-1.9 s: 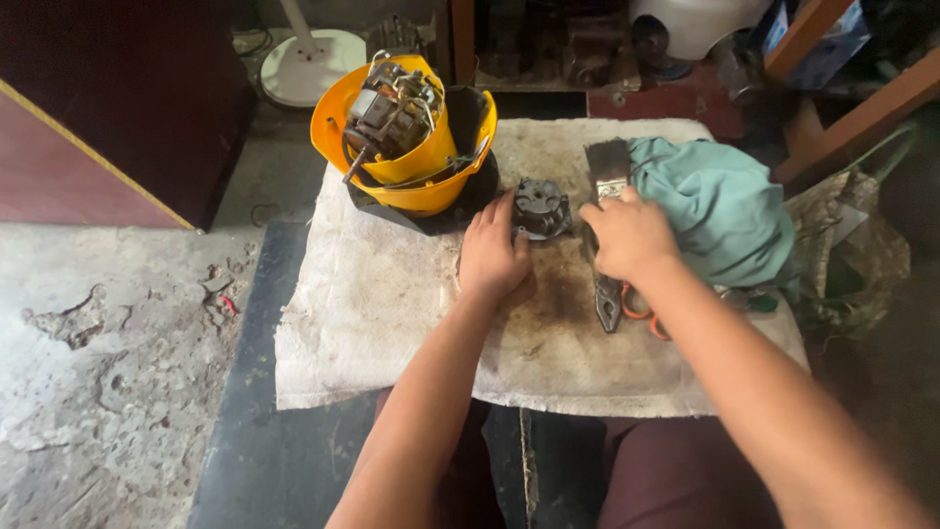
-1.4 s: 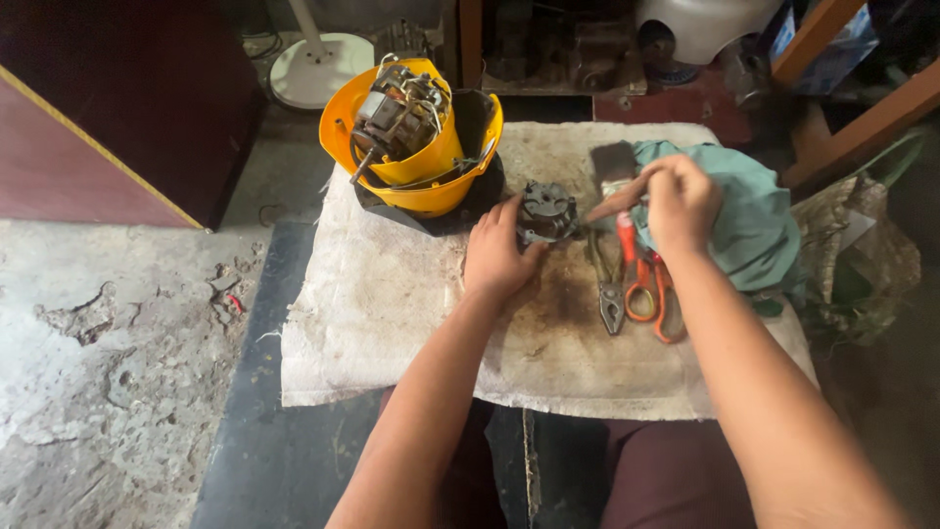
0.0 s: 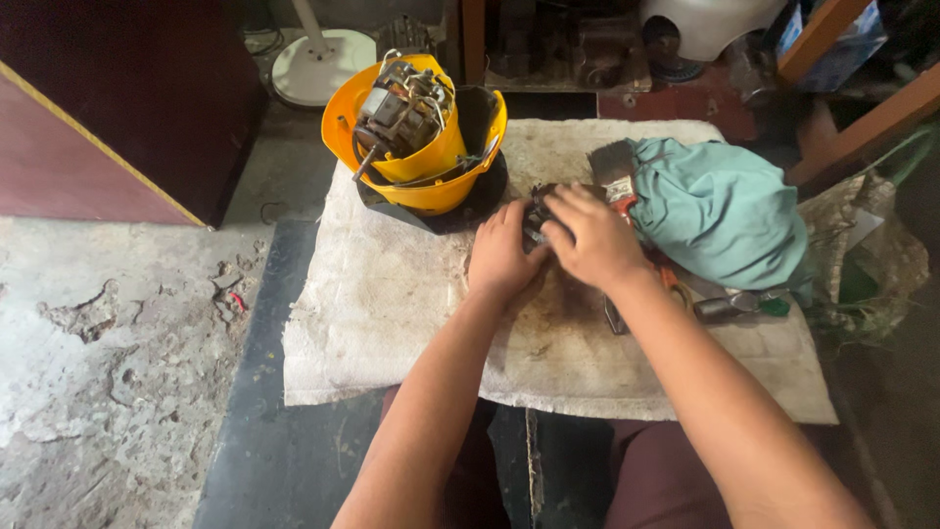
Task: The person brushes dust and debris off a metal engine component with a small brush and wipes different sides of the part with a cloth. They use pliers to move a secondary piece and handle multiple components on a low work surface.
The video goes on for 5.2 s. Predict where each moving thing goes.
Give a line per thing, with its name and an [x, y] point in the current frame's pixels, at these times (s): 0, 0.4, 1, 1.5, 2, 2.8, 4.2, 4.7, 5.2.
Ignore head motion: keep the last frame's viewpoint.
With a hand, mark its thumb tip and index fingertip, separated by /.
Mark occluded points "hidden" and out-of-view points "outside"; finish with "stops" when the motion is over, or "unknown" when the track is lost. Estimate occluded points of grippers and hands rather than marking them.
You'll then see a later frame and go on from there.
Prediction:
right hand: [545, 222]/[547, 195] [548, 217]/[546, 217] [549, 203]/[554, 202] [547, 192]/[561, 191] [552, 182]/[564, 181] [555, 203]/[564, 203] [559, 208]/[565, 205] [555, 214]/[563, 212] [558, 193]/[568, 192]

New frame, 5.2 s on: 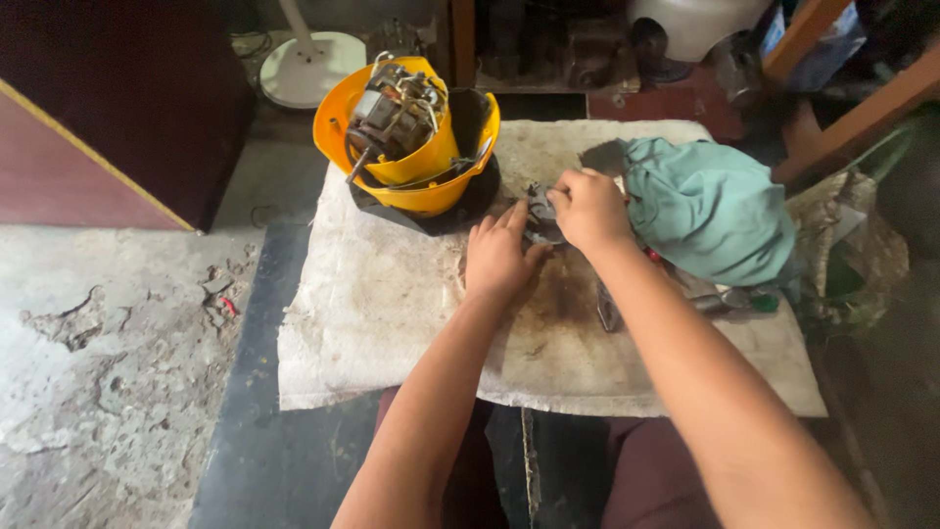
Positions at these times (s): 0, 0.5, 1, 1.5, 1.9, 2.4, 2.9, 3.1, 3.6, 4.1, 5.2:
round gray metal motor end cover: [543, 215] [537, 214] [540, 215] [543, 212] [544, 215] [547, 214] [543, 210] [556, 210] [552, 208] [552, 207] [552, 239]
small brown piece of sandpaper: hidden hidden hidden hidden hidden hidden hidden [619, 194] [631, 218] stops
left hand: [548, 246]/[523, 195] [546, 246]/[523, 195] [546, 249]/[524, 199] [547, 248]/[526, 200] [546, 246]/[523, 196] [544, 245]/[523, 198] [541, 248]/[519, 199] [547, 246]/[522, 196] [541, 250]/[522, 204] [543, 251]/[524, 205] [518, 211]/[513, 230]
right hand: [549, 192]/[558, 190] [544, 181]/[552, 181] [543, 198]/[554, 198] [549, 207]/[559, 208] [550, 184]/[559, 181] [551, 195]/[562, 195] [553, 220]/[559, 215] [599, 195]/[601, 191] [622, 179]/[620, 183] [616, 181]/[613, 186] [616, 184]/[612, 185]

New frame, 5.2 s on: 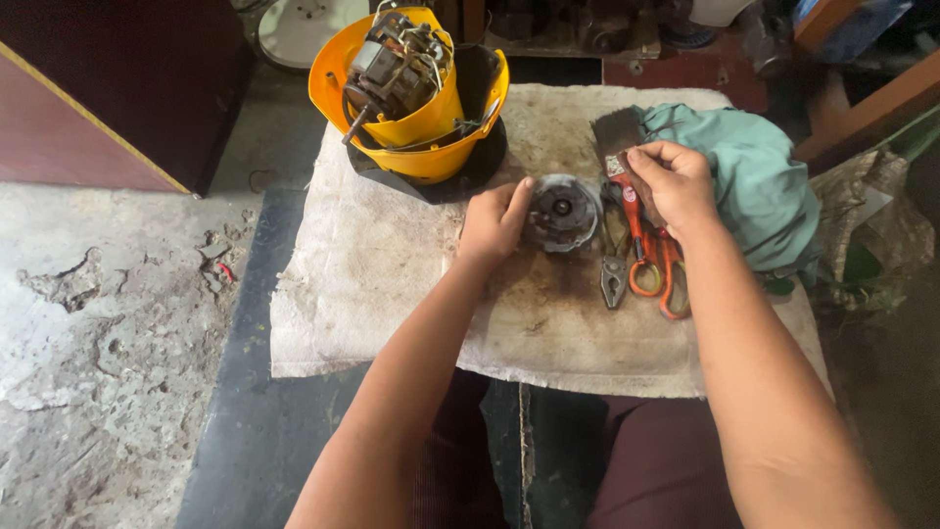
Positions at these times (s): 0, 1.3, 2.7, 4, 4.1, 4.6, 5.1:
round gray metal motor end cover: [561, 212] [554, 173] [563, 168] [556, 169] [556, 170] [561, 169] [564, 165]
small brown piece of sandpaper: [643, 194] [636, 190] [586, 182] [555, 216] [557, 217] hidden hidden
left hand: [526, 180]/[521, 201] [522, 176]/[517, 180] [547, 191]/[537, 180] [533, 186]/[520, 157] [535, 183]/[520, 162] [549, 175]/[534, 172] [553, 181]/[539, 182]
right hand: [634, 154]/[629, 155] [624, 157]/[620, 159] [583, 190]/[587, 171] [556, 236]/[545, 192] [558, 236]/[546, 195] [588, 248]/[571, 204] [613, 194]/[587, 168]

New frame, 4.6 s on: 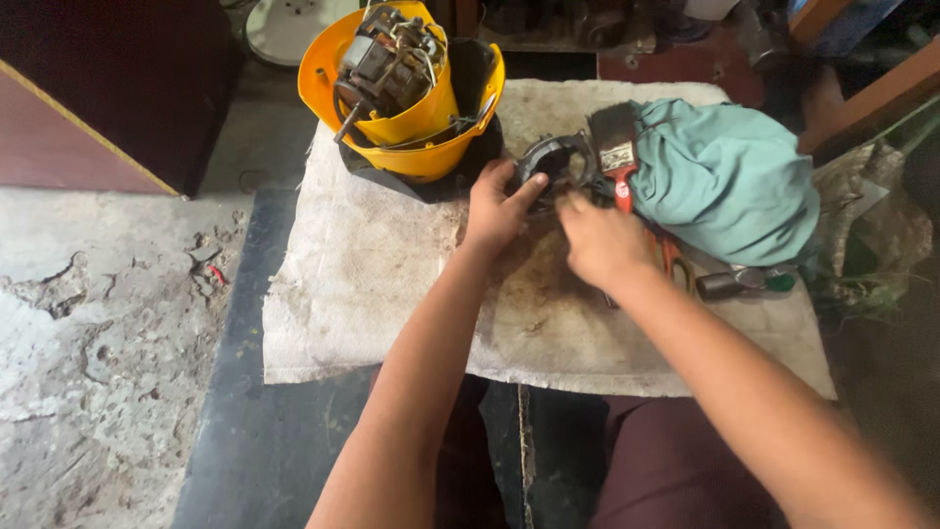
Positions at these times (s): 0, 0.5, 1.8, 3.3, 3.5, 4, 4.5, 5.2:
small brown piece of sandpaper: hidden hidden hidden hidden hidden hidden [618, 170] [611, 139]
left hand: [546, 176]/[531, 172] [550, 182]/[535, 182] [555, 188]/[539, 179] [553, 187]/[541, 179] [556, 190]/[544, 179] [548, 188]/[532, 180] [534, 178]/[516, 177] [544, 181]/[516, 141]
right hand: [586, 248]/[568, 205] [611, 194]/[584, 167] [593, 226]/[579, 213] [571, 222]/[557, 197] [602, 211]/[586, 186] [570, 214]/[551, 187] [649, 182]/[648, 163] [592, 142]/[609, 113]

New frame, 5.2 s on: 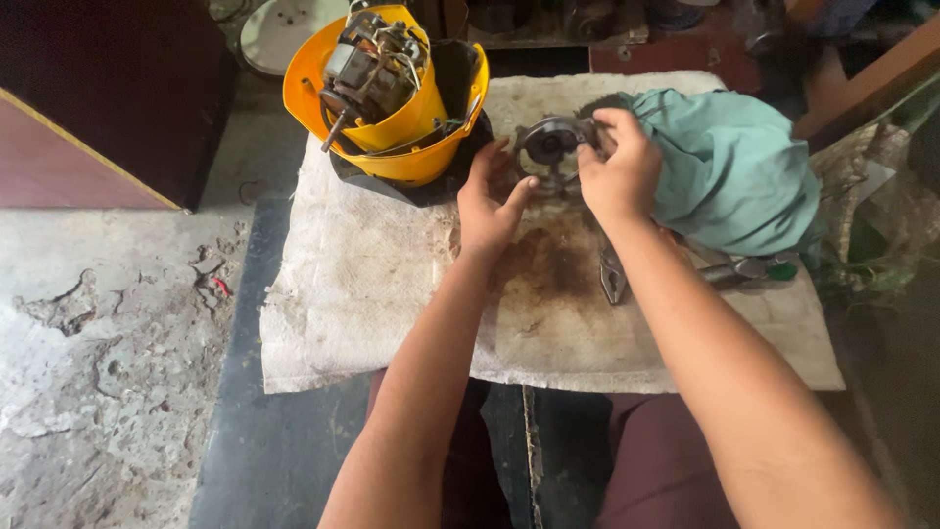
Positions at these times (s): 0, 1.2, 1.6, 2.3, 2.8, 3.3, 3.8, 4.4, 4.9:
round gray metal motor end cover: [554, 154] [555, 160] [554, 164] [543, 153] [535, 147] [541, 156] [549, 156] [533, 150] [528, 151]
small brown piece of sandpaper: [599, 138] [545, 194] [542, 188] hidden hidden hidden hidden hidden hidden
left hand: [534, 182]/[505, 143] [525, 178]/[517, 169] [525, 179]/[515, 175] [524, 179]/[511, 179] [524, 173]/[499, 163] [529, 175]/[515, 145] [528, 172]/[519, 144] [516, 172]/[501, 153] [517, 172]/[501, 149]
right hand: [581, 142]/[596, 112] [555, 202]/[542, 179] [537, 195]/[529, 176] [547, 218]/[532, 180] [555, 223]/[543, 178] [550, 221]/[540, 200] [534, 194]/[526, 172] [544, 204]/[528, 174] [561, 200]/[541, 190]

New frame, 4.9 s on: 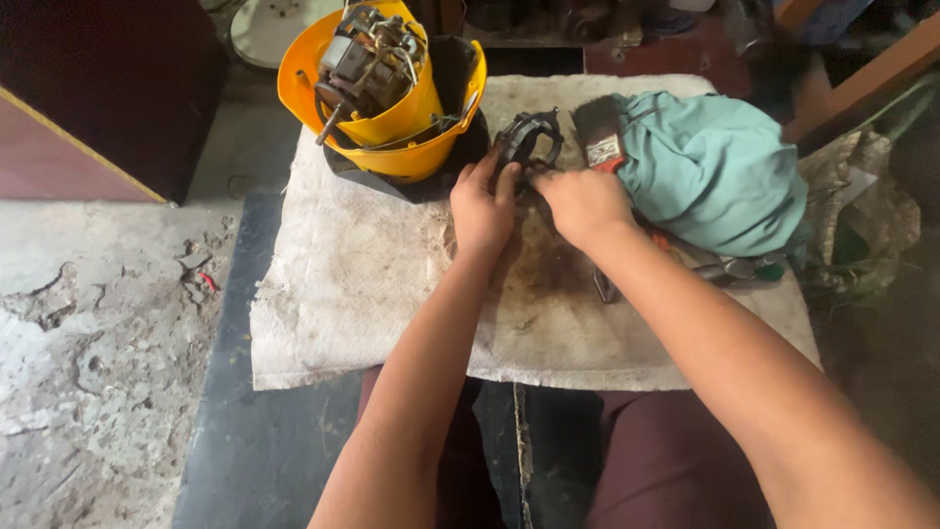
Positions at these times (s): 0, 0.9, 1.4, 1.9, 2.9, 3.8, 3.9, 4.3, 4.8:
round gray metal motor end cover: [529, 145] [530, 173] [530, 170] [538, 169] [543, 168] stops
small brown piece of sandpaper: hidden [582, 149] [582, 147] [569, 167] [584, 154] [576, 154] [577, 153] [582, 156] hidden
left hand: [517, 167]/[502, 143] [514, 165]/[489, 146] [554, 189]/[512, 139] [556, 196]/[521, 133] [566, 197]/[522, 127] [560, 200]/[526, 134] stops
right hand: [561, 195]/[541, 185] [583, 162]/[581, 149] [604, 160]/[601, 130] [588, 161]/[597, 147] [599, 156]/[602, 137] [577, 156]/[575, 143] [574, 152]/[576, 139] [582, 159]/[583, 148] [575, 149]/[577, 141]

